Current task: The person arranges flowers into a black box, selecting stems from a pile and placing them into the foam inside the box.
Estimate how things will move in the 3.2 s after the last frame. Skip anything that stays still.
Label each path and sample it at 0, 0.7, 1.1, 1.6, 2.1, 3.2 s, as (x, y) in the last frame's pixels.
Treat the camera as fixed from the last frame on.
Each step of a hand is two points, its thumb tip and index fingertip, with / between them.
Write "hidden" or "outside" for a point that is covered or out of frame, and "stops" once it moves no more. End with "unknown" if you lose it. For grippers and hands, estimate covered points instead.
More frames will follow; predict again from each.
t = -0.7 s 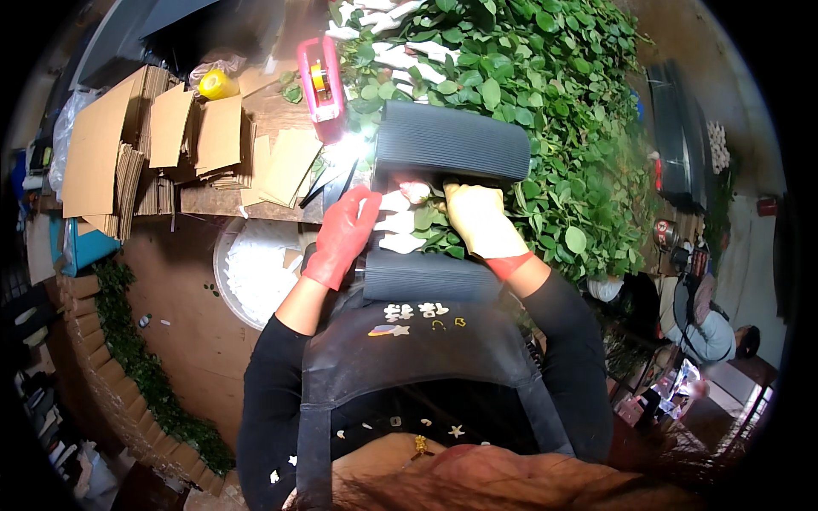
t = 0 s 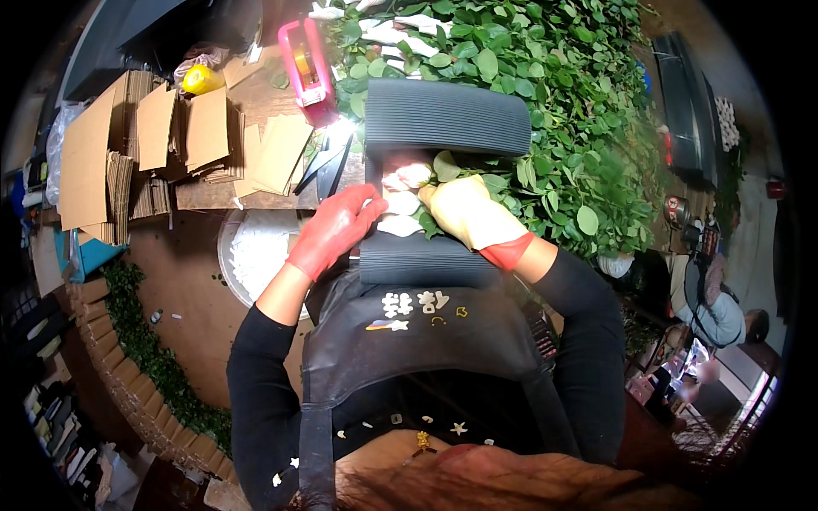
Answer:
left hand: (376, 202)/(368, 202) (397, 225)/(385, 211) (284, 282)/(269, 272) (406, 230)/(386, 161) (407, 233)/(389, 166) (410, 193)/(402, 175)
right hand: (431, 198)/(434, 195) (436, 229)/(439, 222) (441, 230)/(434, 227) (434, 210)/(437, 206) (417, 212)/(427, 209) (438, 195)/(446, 181)

